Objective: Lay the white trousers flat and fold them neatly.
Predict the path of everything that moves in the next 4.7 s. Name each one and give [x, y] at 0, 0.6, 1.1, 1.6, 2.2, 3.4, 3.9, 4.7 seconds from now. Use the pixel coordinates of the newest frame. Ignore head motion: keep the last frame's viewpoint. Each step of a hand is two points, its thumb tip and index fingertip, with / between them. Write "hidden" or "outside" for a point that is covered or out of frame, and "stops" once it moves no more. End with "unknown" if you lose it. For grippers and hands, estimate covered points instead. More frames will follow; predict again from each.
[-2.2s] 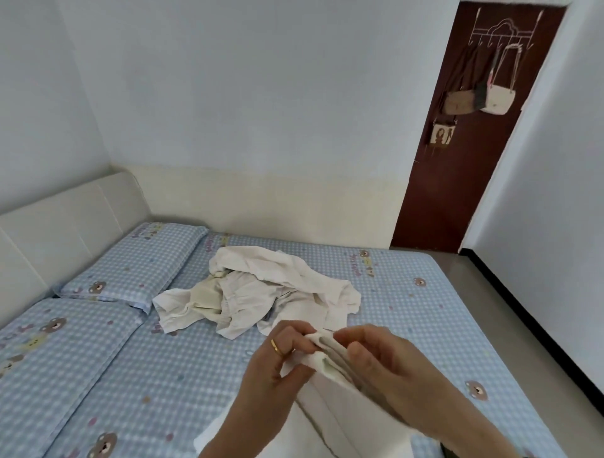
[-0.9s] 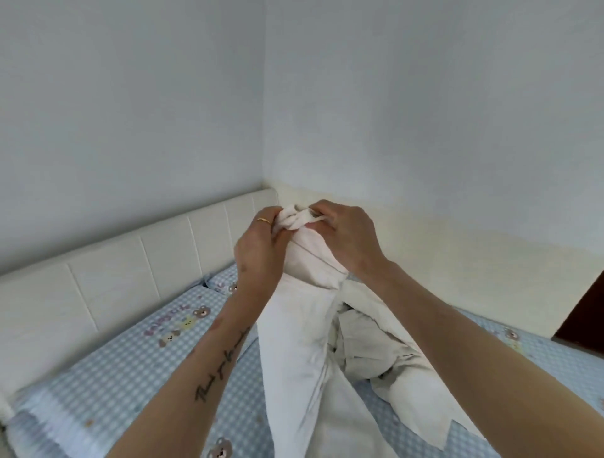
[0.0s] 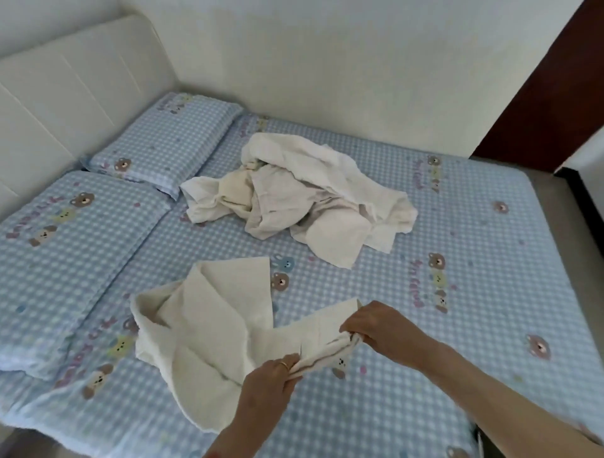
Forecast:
white trousers: [226, 340] [319, 374] [302, 374] [293, 381] [235, 314] [202, 319] [181, 314] [154, 333]
left hand: [304, 404]/[302, 372] outside [354, 449]/[349, 457] [264, 426]/[273, 399] [178, 293]/[165, 293] [111, 333]/[120, 321] [104, 298]/[113, 296] [38, 364]/[54, 341]
right hand: [358, 330]/[348, 332] outside [461, 443]/[441, 428] [320, 345]/[316, 340] [182, 315]/[170, 315] [158, 304]/[176, 285] [139, 280]/[155, 283] [104, 317]/[107, 335]

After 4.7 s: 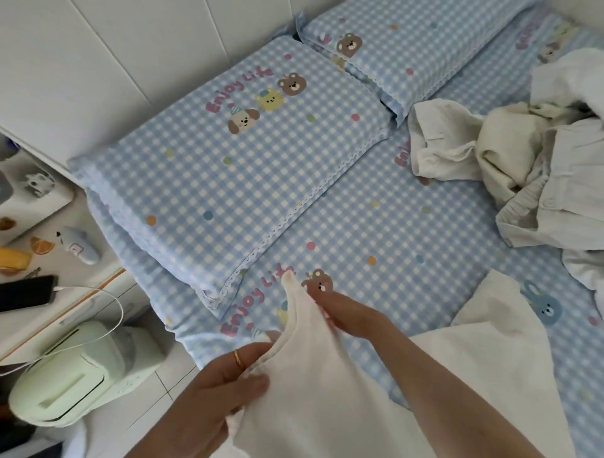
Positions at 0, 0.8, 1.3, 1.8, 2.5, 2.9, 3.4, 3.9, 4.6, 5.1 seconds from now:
white trousers: [415, 406] [389, 372] [420, 379] [555, 426] [404, 410] [352, 376] [331, 340] [337, 336] [387, 361] [439, 426]
left hand: [263, 398]/[287, 363] [241, 315]/[238, 306] [375, 328]/[375, 321] [599, 307]/[564, 270] [253, 330]/[244, 316] [244, 323]/[238, 319] [232, 312]/[232, 310] [228, 316]/[230, 311] [339, 306]/[340, 291] [411, 343]/[396, 337]
right hand: [303, 285]/[295, 306] [336, 283]/[344, 270] [505, 302]/[532, 315] [524, 342]/[520, 324] [414, 310]/[420, 290] [347, 282]/[351, 267] [328, 247]/[332, 248] [323, 252]/[336, 256] [408, 320]/[416, 324] [472, 423]/[481, 402]

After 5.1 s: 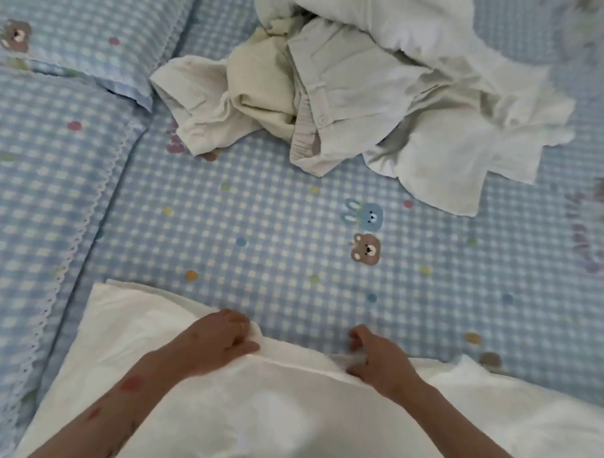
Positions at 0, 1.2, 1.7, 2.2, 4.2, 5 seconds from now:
white trousers: [307, 411] [369, 396] [418, 403] [445, 408] [388, 409] [365, 427]
left hand: [256, 342]/[245, 342] [280, 303]/[277, 308] [372, 313]/[374, 303] outside [348, 410]/[308, 389] outside/[535, 452]
right hand: [347, 371]/[349, 342] [439, 317]/[449, 332] [520, 367]/[524, 357] outside outside outside/[551, 450]

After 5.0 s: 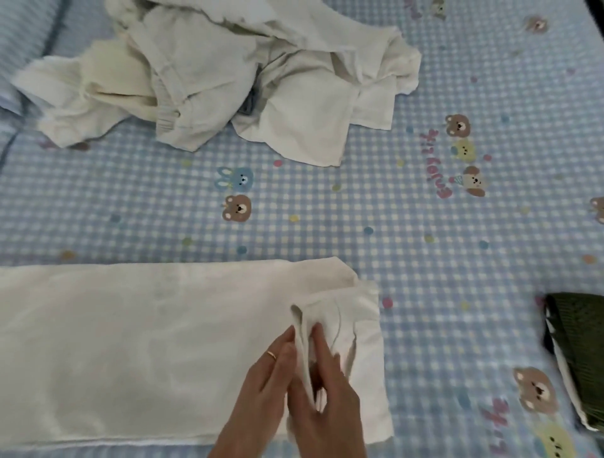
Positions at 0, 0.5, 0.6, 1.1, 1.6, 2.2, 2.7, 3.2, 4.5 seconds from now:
white trousers: [203, 349] [172, 351] [174, 340] [174, 340] [174, 340] [106, 337] [215, 337] [271, 349] [415, 353]
left hand: [298, 340]/[311, 329] [199, 324]/[193, 319] [220, 332]/[211, 315] [129, 393]/[125, 371] outside outside [145, 391]/[159, 376] [349, 395]/[349, 391] [333, 347]/[323, 342]
right hand: [290, 370]/[311, 320] [297, 331]/[314, 303] [296, 325]/[313, 307] [197, 347]/[213, 323] [57, 328]/[49, 300] outside [207, 277]/[184, 282] [377, 293]/[344, 274] [540, 372]/[557, 342]

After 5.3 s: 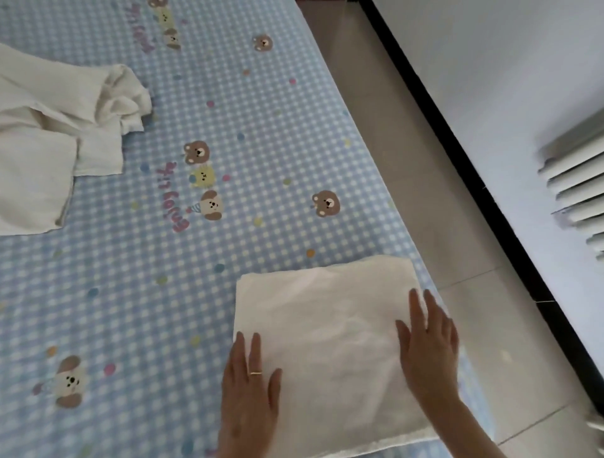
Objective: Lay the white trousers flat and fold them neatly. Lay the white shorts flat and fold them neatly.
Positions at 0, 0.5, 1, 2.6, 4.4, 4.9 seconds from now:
white trousers: [330, 359] [231, 303] stops
white elastic-waist shorts: outside outside outside outside outside [76, 386]
left hand: [274, 358]/[252, 337] [307, 401]/[294, 339] outside unknown
right hand: [403, 321]/[416, 300] [358, 318]/[366, 305] [65, 291]/[73, 268] outside [37, 316]/[11, 289] [179, 457]/[171, 425]

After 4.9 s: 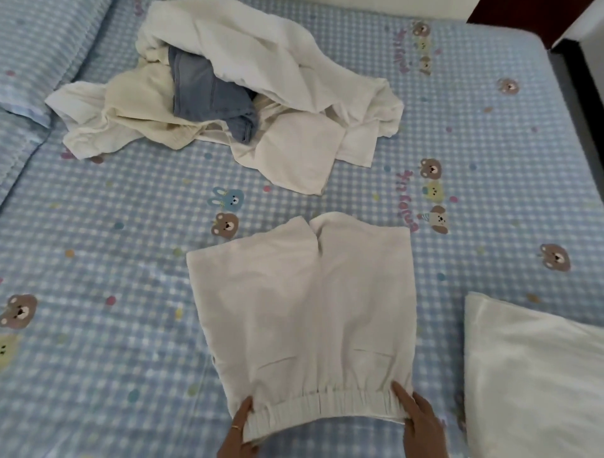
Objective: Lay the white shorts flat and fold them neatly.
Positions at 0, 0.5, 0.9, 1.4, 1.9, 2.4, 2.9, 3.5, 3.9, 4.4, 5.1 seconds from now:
white elastic-waist shorts: [311, 321] [315, 338] [310, 318] [281, 312] [301, 323] [292, 345] stops
left hand: outside/[263, 448] [248, 389]/[226, 374] [195, 315]/[196, 323] [218, 307]/[216, 287] [285, 257]/[275, 258] [272, 253]/[278, 239] [290, 232]/[279, 212] [273, 429]/[288, 391] outside/[282, 433] [259, 422]/[250, 393] [215, 379]/[204, 361]
right hand: [417, 422]/[403, 391] [397, 384]/[388, 352] [257, 263]/[255, 247] [295, 265]/[303, 250] [321, 239]/[326, 243] [360, 242]/[370, 228] [384, 268]/[400, 258] [353, 416]/[363, 379] outside/[371, 421] [295, 395]/[292, 361] [294, 323]/[297, 296]

